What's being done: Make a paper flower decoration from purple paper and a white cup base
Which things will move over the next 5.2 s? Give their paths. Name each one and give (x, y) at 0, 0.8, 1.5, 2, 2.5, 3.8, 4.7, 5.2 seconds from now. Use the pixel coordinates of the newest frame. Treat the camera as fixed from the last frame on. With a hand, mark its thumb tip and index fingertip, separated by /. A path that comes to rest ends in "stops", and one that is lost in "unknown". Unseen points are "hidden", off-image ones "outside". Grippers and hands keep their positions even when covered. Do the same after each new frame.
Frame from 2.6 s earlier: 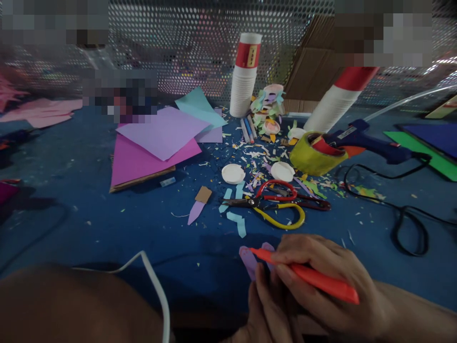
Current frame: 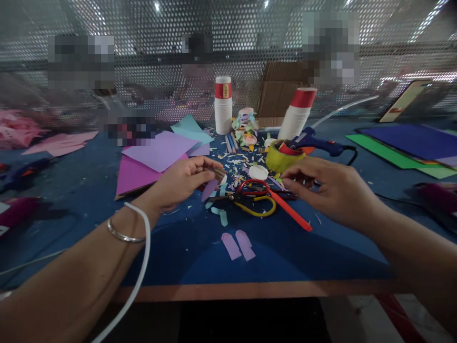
blue hot glue gun: (314, 143) (314, 143) (308, 141) (328, 120) (285, 142) (279, 147) (279, 147) (284, 141)
pointed purple petal with cardboard tab: (212, 187) (219, 187) (226, 187) (228, 188) (228, 192) (229, 194) stops
left hand: (218, 173)/(222, 169) (240, 194)/(234, 195) (236, 181)/(228, 185) (236, 181)/(227, 185) (236, 183)/(229, 187) (237, 184)/(229, 187) stops
right hand: (283, 182)/(282, 184) (247, 190)/(244, 192) (301, 153)/(313, 136) (324, 135)/(339, 119) (287, 157)/(291, 141) (285, 161)/(285, 145) (285, 161)/(284, 145) (288, 154)/(292, 138)

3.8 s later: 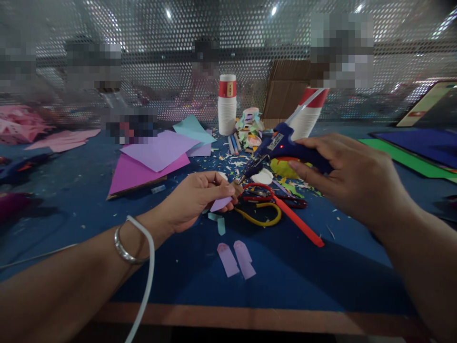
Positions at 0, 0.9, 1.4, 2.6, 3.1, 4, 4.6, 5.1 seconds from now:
blue hot glue gun: (287, 148) (287, 148) (294, 141) (335, 122) (299, 140) (293, 143) (341, 119) (326, 136)
right hand: (294, 163)/(294, 145) (294, 163)/(292, 146) (297, 155)/(302, 138) (332, 137)/(344, 124) (300, 154)/(304, 139) (295, 157)/(298, 141) (338, 132)/(349, 120) (321, 150)/(331, 133)

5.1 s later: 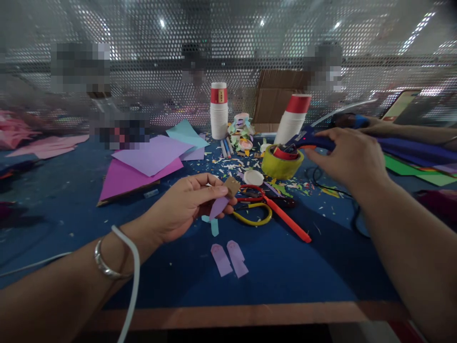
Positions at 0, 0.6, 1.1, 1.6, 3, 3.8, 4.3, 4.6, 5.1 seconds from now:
pointed purple petal with cardboard tab: (224, 198) (221, 193) (220, 192) (221, 194) (223, 194) (225, 199) (225, 220) (228, 220) (230, 223)
rounded purple paper petal: (237, 258) (237, 258) (237, 258) (237, 258) (237, 258) (244, 235) (246, 198) stops
left hand: (230, 186)/(222, 191) (228, 182)/(220, 185) (227, 181)/(219, 185) (227, 183)/(219, 186) (229, 184)/(221, 186) (232, 190)/(223, 191) (240, 209)/(234, 202) (241, 213)/(234, 205) (243, 216)/(239, 205)
right hand: (306, 152)/(315, 137) (245, 204)/(242, 199) (233, 263)/(232, 238) (235, 269)/(232, 244) (237, 269)/(230, 245) (242, 237)/(248, 230) (243, 196)/(254, 192) stops

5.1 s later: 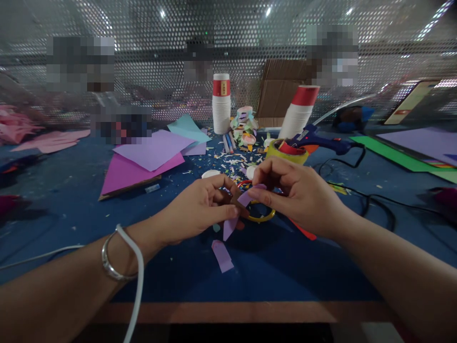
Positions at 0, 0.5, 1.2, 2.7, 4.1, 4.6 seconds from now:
pointed purple petal with cardboard tab: (231, 219) (230, 219) (229, 223) (230, 188) (269, 159) (263, 169)
rounded purple paper petal: (251, 194) (250, 196) (250, 198) (220, 159) (248, 141) (244, 159)
left hand: (245, 212)/(241, 201) (244, 211)/(240, 201) (245, 215)/(239, 205) (233, 175)/(219, 176) (214, 186)/(211, 179) (212, 185)/(211, 186)
right hand: (248, 193)/(256, 188) (248, 197)/(254, 191) (248, 199)/(254, 193) (251, 179)/(257, 169) (266, 170)/(271, 159) (260, 177)/(266, 171)

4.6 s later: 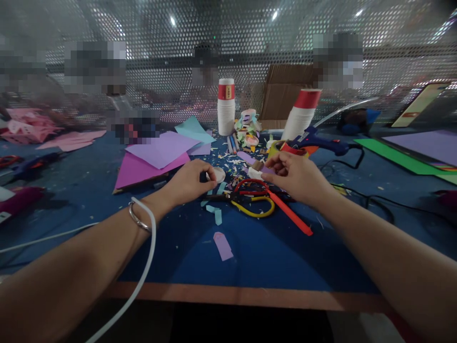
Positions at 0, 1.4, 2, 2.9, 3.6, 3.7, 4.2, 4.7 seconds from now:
pointed purple petal with cardboard tab: (264, 168) (276, 148) (269, 153) (261, 163) (258, 181) (258, 181) (259, 184) (260, 185)
rounded purple paper petal: (246, 158) (263, 130) (254, 135) (244, 150) (240, 175) stops
white paper cup base: (256, 174) (255, 157) (243, 174) (255, 199) stops
white paper cup base: (216, 175) hidden hidden (214, 175) (212, 161) (213, 161) (216, 164) (226, 169)
left hand: (216, 183)/(215, 183) (246, 158)/(245, 155) (241, 177)/(233, 168) (221, 183)/(213, 173) (219, 171)/(212, 154) (219, 172)/(212, 154) (223, 177)/(216, 156) (231, 188)/(228, 159)
right hand: (261, 176)/(266, 170) (272, 157)/(279, 151) (265, 162)/(271, 155) (258, 172)/(264, 165) (259, 185)/(261, 182) (260, 185)/(262, 182) (257, 188)/(263, 184) (260, 193)/(258, 190)

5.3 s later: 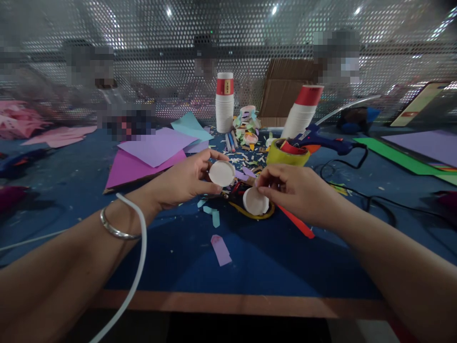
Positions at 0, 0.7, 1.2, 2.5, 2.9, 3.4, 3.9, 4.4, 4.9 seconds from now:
white paper cup base: (256, 200) (248, 202) (249, 205) (254, 185) (255, 181) (254, 180) (248, 172) (246, 176) (245, 183)
white paper cup base: (221, 173) (237, 200) (240, 201) (246, 185) (248, 182) (246, 182) (238, 177) (237, 178) (239, 183)
left hand: (226, 192)/(228, 163) (241, 222)/(252, 194) (258, 228)/(254, 200) (253, 194)/(256, 170) (253, 175)/(258, 174) (244, 168)/(261, 176) (234, 166)/(253, 173) (234, 164)/(250, 173) (238, 171)/(250, 178)
right hand: (263, 190)/(262, 192) (257, 189)/(255, 192) (255, 192)/(254, 194) (261, 175)/(263, 178) (259, 174)/(262, 176) (261, 175)/(262, 176) (258, 173)/(259, 176) (258, 175)/(255, 176) (250, 185)/(250, 190)

